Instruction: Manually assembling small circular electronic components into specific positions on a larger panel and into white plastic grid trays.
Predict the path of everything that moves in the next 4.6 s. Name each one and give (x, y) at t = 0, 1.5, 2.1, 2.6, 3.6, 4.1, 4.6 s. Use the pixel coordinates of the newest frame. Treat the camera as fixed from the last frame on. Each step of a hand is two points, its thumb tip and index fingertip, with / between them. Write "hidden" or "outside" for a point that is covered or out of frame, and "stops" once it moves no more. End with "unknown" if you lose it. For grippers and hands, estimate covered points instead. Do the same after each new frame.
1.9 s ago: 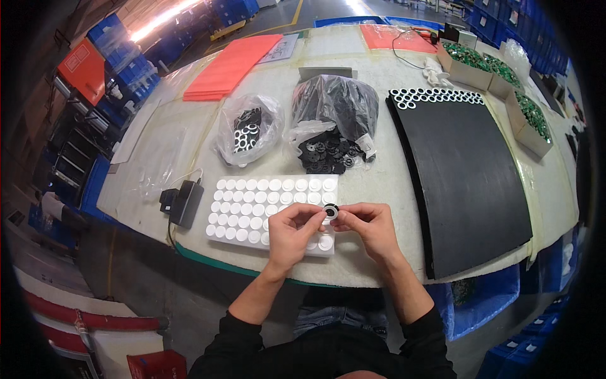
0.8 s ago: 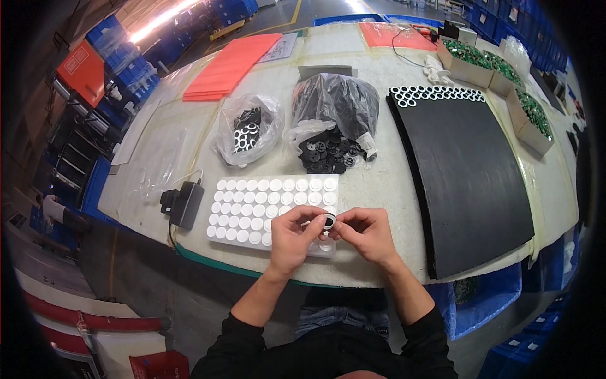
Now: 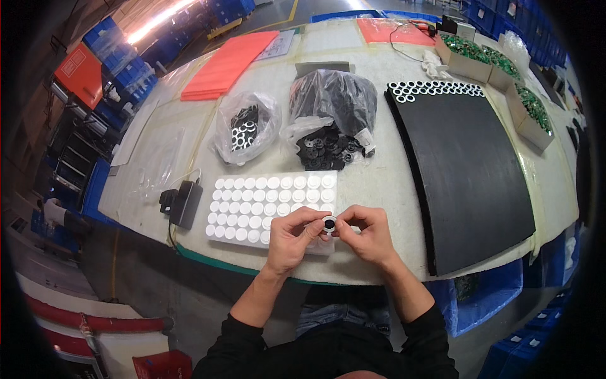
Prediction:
black plastic disc: (329, 224) (333, 227) (333, 223) (330, 227) (331, 230) (339, 217) (362, 214)
thin white ring: (329, 224) (333, 227) (333, 223) (330, 227) (331, 230) (339, 217) (362, 214)
left hand: (322, 223)/(328, 214) (331, 225)/(331, 222) (328, 228)/(335, 209) (322, 222)/(330, 213) (325, 221)/(330, 213) (331, 212)/(329, 204) (355, 217)/(353, 206)
right hand: (335, 224)/(335, 225) (336, 225)/(337, 227) (338, 218)/(339, 227) (336, 225)/(339, 230) (336, 221)/(336, 228) (340, 227)/(345, 213) (371, 220)/(372, 200)

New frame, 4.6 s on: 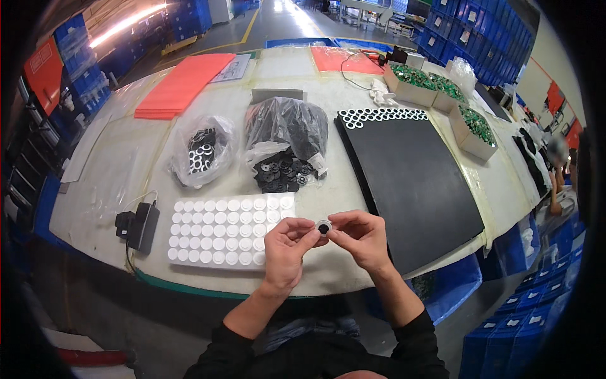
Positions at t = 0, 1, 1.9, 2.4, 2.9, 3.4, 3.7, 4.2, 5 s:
black plastic disc: (324, 228) (378, 127) (366, 124) stops
thin white ring: (324, 228) (378, 127) (366, 124) stops
black plastic disc: hidden hidden hidden (309, 179) (307, 217) (308, 223) stops
thin white ring: hidden hidden hidden hidden hidden hidden hidden (233, 206) (220, 198)
left hand: (316, 233)/(312, 223) (346, 279)/(350, 270) (345, 286)/(350, 278) (280, 281)/(279, 276) (219, 219)/(218, 212) (237, 209)/(232, 207) (237, 211)/(234, 208) (236, 209)/(231, 205) (215, 198)/(218, 199)
right hand: (331, 234)/(330, 216) (377, 131)/(378, 128) (371, 132)/(369, 127) (314, 188)/(311, 179) (314, 219)/(312, 212) (313, 222)/(311, 218) stops

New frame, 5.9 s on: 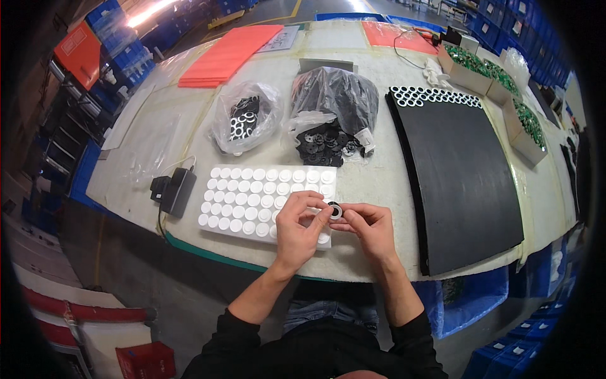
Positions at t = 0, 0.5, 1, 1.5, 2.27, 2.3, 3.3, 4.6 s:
black plastic disc: (334, 209) (336, 214) (339, 218) (338, 219) (338, 225) (338, 221) (336, 214) (436, 141)
thin white ring: (335, 211) (336, 213) (339, 218) (338, 219) (338, 225) (338, 221) (336, 214) (436, 141)
left hand: (330, 208)/(327, 205) (327, 214)/(325, 209) (331, 223)/(331, 210) (330, 221)/(334, 209) (330, 227)/(336, 217) (332, 226)/(337, 216) (330, 212)/(334, 207) (383, 253)/(389, 236)
right hand: (344, 213)/(336, 206) (342, 215)/(337, 209) (344, 219)/(342, 213) (341, 222)/(340, 212) (340, 225)/(339, 222) (340, 224)/(340, 220) (348, 213)/(346, 202) (432, 149)/(437, 142)

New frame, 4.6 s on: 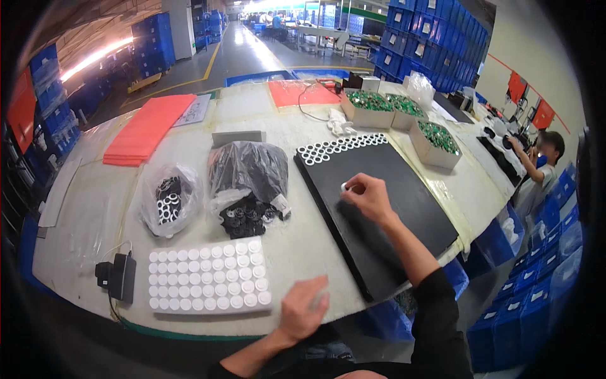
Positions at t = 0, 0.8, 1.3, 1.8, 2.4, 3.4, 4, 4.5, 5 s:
black plastic disc: (346, 188) (335, 157) stops
thin white ring: (346, 188) (335, 157) stops
black plastic disc: hidden hidden hidden (270, 226) (279, 231) (281, 263) (279, 264) (294, 269) (279, 338)
left hand: (324, 296)/(324, 281) (336, 307)/(333, 293) (336, 307)/(333, 295) (314, 316)/(316, 311) (185, 296)/(181, 285) (200, 312)/(197, 304) (200, 301)/(194, 296) (201, 297)/(197, 296) (197, 298)/(191, 294)
right hand: (344, 195)/(347, 188) (336, 161)/(337, 157) (339, 157)/(339, 153) (275, 230)/(272, 224) (280, 231)/(280, 230) (284, 264)/(284, 258) (284, 264)/(284, 258) (297, 265)/(289, 263) outside/(265, 320)

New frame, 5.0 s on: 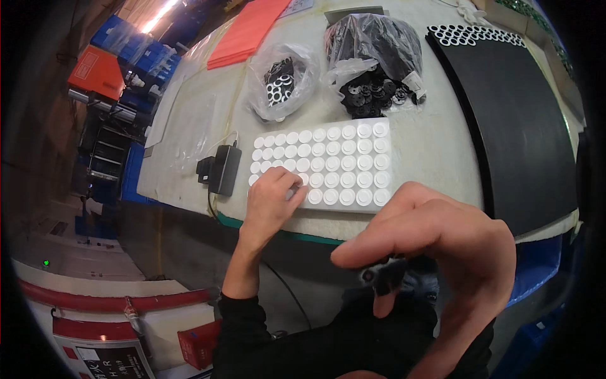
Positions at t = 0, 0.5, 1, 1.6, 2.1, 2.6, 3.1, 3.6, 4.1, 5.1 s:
black plastic disc: (383, 275) (398, 299) (428, 307) (406, 179) (398, 189) (406, 188) (405, 190) (404, 195) (406, 205) (408, 218)
thin white ring: hidden hidden hidden (291, 181) (373, 190) (399, 193) (403, 189) (404, 194) (406, 205) (407, 219)
left hand: (304, 189)/(298, 185) (304, 188)/(299, 181) (306, 186)/(303, 180) (292, 178)/(291, 174) (368, 193)/(368, 183) (388, 194)/(388, 187) (390, 189)/(386, 182) (391, 196)/(388, 187) (395, 207)/(396, 194) (397, 214)/(409, 200)
right hand: outside/(376, 241) outside/(383, 269) outside/(404, 264) (409, 176)/(405, 162) (407, 185)/(400, 180) (410, 192)/(410, 178) (409, 194)/(406, 181) (407, 199)/(405, 185) (405, 204)/(404, 196) (408, 209)/(411, 201)

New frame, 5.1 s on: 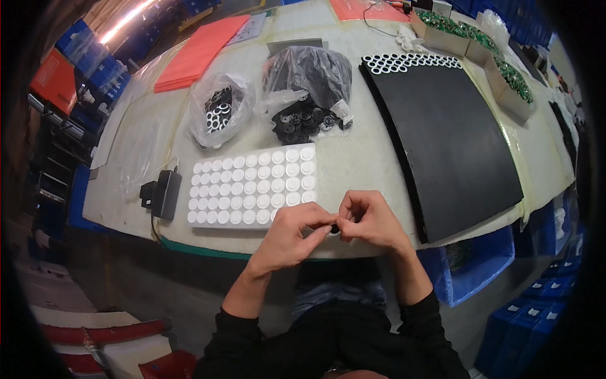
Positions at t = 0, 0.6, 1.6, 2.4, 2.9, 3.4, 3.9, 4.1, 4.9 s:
black plastic disc: (334, 228) (378, 146) (414, 69) stops
thin white ring: (334, 229) (377, 146) (414, 69) stops
black plastic disc: hidden hidden hidden hidden (326, 113) (344, 188) (341, 187) (338, 189) (334, 189)
left hand: (326, 227)/(337, 213) (319, 210)/(318, 193) (347, 244)/(349, 235) (276, 240)/(271, 238) (233, 191)/(230, 180) (243, 194)/(241, 191) (244, 194)/(240, 193) (245, 192)/(240, 193) (270, 203)/(270, 200)
right hand: (336, 221)/(340, 215) (382, 158)/(382, 147) (416, 76)/(416, 72) (336, 126)/(331, 113) (336, 118)/(336, 115) (344, 191)/(346, 186) (342, 190)/(341, 183) (340, 190)/(339, 185) (337, 194)/(335, 181)

